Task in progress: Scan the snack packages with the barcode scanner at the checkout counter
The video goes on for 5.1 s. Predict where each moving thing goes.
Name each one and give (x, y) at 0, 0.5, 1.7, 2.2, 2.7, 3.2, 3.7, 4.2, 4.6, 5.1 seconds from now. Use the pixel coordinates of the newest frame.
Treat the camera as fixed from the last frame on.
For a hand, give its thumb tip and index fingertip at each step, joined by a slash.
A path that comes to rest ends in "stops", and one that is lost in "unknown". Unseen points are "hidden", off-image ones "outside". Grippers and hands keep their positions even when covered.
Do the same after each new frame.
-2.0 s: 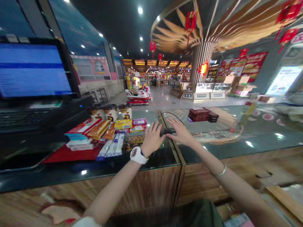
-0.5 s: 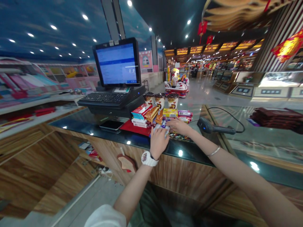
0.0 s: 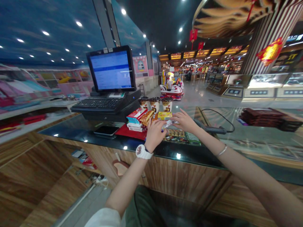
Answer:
black handheld barcode scanner: (207, 129) (207, 129) (207, 129) (202, 126) (201, 125) (212, 113) (212, 113) (211, 114) (210, 114) (201, 122)
white and blue snack stick packet: (167, 125) (188, 114) (199, 110) (192, 108) (191, 108) (189, 105) (185, 106) (185, 106) (185, 106) (190, 105)
left hand: (165, 129)/(167, 124) (187, 117)/(189, 113) (193, 112)/(196, 110) (188, 111)/(190, 109) (186, 111)/(188, 109) (184, 109)/(185, 107) (181, 109)/(182, 107) (181, 109)/(182, 108) (181, 109)/(183, 107) (186, 109)/(187, 107)
right hand: (173, 124)/(169, 121) (192, 116)/(189, 113) (204, 113)/(203, 103) (205, 134)/(200, 120) (204, 132)/(200, 125) (209, 120)/(207, 114) (210, 120)/(207, 115) (209, 120)/(207, 115) (209, 122)/(208, 109) (205, 129)/(198, 120)

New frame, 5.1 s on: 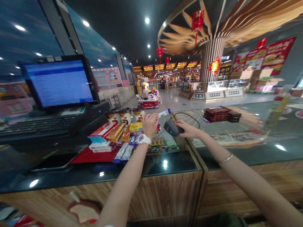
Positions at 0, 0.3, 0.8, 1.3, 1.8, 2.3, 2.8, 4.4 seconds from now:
white and blue snack stick packet: (162, 114) (163, 115) (166, 116) (170, 119) (174, 119) (192, 111) (198, 112) (199, 117)
left hand: (159, 118)/(160, 116) (159, 119)/(161, 117) (162, 120)/(163, 119) (166, 121)/(167, 120) (171, 122)/(173, 120) (189, 119)/(193, 112) (197, 119)/(201, 114) (200, 124)/(202, 121)
right hand: (179, 135)/(172, 127) (179, 138)/(170, 132) (177, 141)/(169, 133) (177, 125)/(172, 119) (180, 123)/(175, 120) (198, 117)/(197, 114) (204, 117)/(205, 115) (201, 125)/(199, 119)

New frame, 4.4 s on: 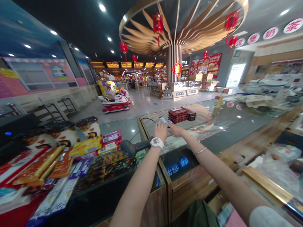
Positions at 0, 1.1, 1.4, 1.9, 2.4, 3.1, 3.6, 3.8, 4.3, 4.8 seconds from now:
purple snack stick packet: (73, 178) (73, 178) (73, 178) (73, 178) (74, 189) (77, 179) (107, 150) (117, 141) (123, 139) (123, 140)
left hand: (166, 130)/(167, 126) (107, 153)/(111, 145) (86, 174)/(89, 163) (85, 182)/(90, 172) (88, 183)/(89, 183) (89, 174)/(93, 169) (115, 147)/(117, 144) (121, 140)/(124, 136) (124, 139)/(128, 134) (124, 138)/(126, 135)
right hand: (167, 130)/(165, 124) (124, 153)/(119, 139) (104, 167)/(93, 156) (100, 169)/(86, 164) (101, 172)/(90, 174) (98, 164)/(95, 165) (122, 142)/(120, 141) (128, 136)/(126, 135) (131, 137)/(129, 135) (134, 135)/(131, 134)

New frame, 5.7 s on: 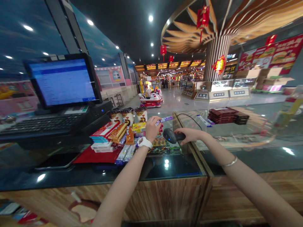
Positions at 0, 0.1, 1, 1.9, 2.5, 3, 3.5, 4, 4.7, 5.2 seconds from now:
black handheld barcode scanner: (174, 136) (173, 136) (178, 121) (178, 122) (171, 135) (169, 140) stops
purple snack stick packet: (165, 120) (165, 120) (160, 118) (161, 119) (161, 118) (162, 119) (168, 121) (172, 123) (201, 118) (208, 114)
left hand: (160, 123)/(162, 121) (161, 123)/(162, 121) (156, 121)/(157, 125) (156, 122)/(158, 125) (156, 120)/(157, 124) (158, 121)/(159, 124) (162, 123)/(163, 127) (166, 124)/(168, 128) (195, 121)/(198, 120) (200, 120)/(203, 119)
right hand: (182, 145)/(173, 134) (181, 144)/(173, 135) (180, 128)/(177, 124) (179, 128)/(176, 123) (177, 141)/(172, 137) (175, 149)/(169, 141) (177, 124)/(174, 119) (176, 125)/(174, 124) (202, 120)/(200, 118) (211, 118)/(211, 117)

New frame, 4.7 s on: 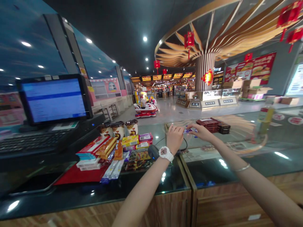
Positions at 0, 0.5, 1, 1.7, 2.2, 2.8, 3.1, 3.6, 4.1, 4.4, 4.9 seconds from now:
purple snack stick packet: (187, 131) (195, 127) (196, 125) (197, 130) (195, 130) (196, 130) (196, 130) (196, 132) (196, 134) stops
left hand: (182, 133)/(185, 133) (188, 132)/(191, 131) (193, 133)/(199, 127) (194, 136)/(197, 134) (192, 135)/(194, 134) (192, 136)/(194, 134) (193, 134)/(194, 130) (185, 140)/(187, 134) (144, 153)/(146, 145) (129, 160)/(131, 153) (133, 171)/(133, 161)
right hand: (189, 133)/(187, 130) (199, 130)/(199, 128) (198, 128)/(198, 127) (199, 134)/(197, 134) (199, 133)/(196, 133) (202, 135)/(195, 132) (201, 133)/(196, 129) (190, 135)/(186, 128) (160, 153)/(155, 143) (141, 159)/(135, 150) (136, 158)/(127, 155)

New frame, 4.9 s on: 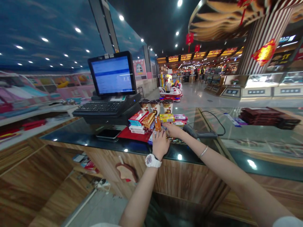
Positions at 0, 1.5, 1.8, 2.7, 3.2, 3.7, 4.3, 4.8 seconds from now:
purple snack stick packet: hidden (179, 119) (191, 112) (196, 111) (196, 110) (195, 111) (190, 110) (190, 111)
left hand: (168, 139)/(167, 132) (177, 126)/(181, 122) (187, 117)/(192, 111) (193, 113)/(194, 111) (191, 113)/(193, 110) (190, 113)/(193, 112) (185, 112)/(187, 111) (184, 113)/(187, 111)
right hand: (169, 131)/(161, 126) (185, 118)/(181, 117) (195, 113)/(192, 110) (201, 114)/(198, 108) (201, 113)/(199, 110) (201, 113)/(198, 110) (197, 118)/(195, 112) (198, 141)/(191, 130)

